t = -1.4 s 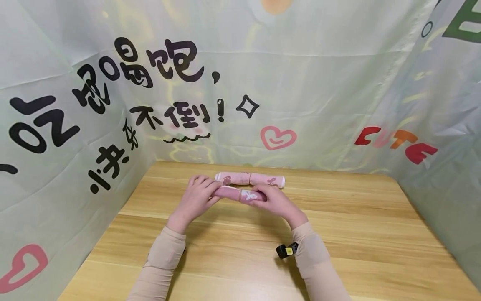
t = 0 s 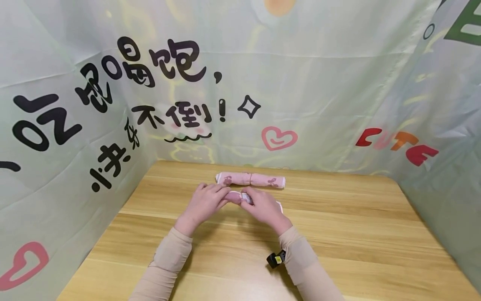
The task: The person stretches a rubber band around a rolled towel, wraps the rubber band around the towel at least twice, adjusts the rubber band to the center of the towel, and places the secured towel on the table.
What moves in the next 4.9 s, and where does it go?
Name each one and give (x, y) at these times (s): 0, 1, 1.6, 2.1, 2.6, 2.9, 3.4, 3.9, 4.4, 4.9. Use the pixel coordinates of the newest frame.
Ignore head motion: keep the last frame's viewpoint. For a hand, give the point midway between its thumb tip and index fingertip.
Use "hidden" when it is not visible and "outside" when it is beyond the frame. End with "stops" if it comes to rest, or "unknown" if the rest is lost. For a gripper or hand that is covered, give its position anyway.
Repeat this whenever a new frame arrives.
right hand: (244, 198) (249, 200) (254, 194) (252, 194) (243, 197) (243, 200) (241, 200) (243, 199) (245, 196) (250, 192)

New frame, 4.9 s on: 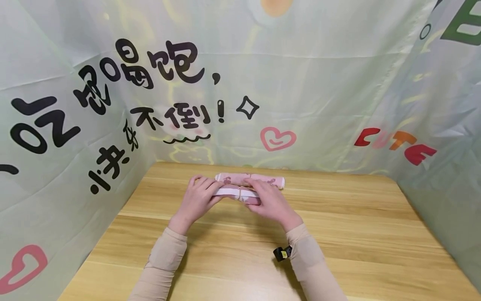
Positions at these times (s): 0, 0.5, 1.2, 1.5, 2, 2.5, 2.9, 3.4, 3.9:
right hand: (249, 193) (259, 190) (264, 186) (266, 187) (270, 190) (271, 192) (270, 194) stops

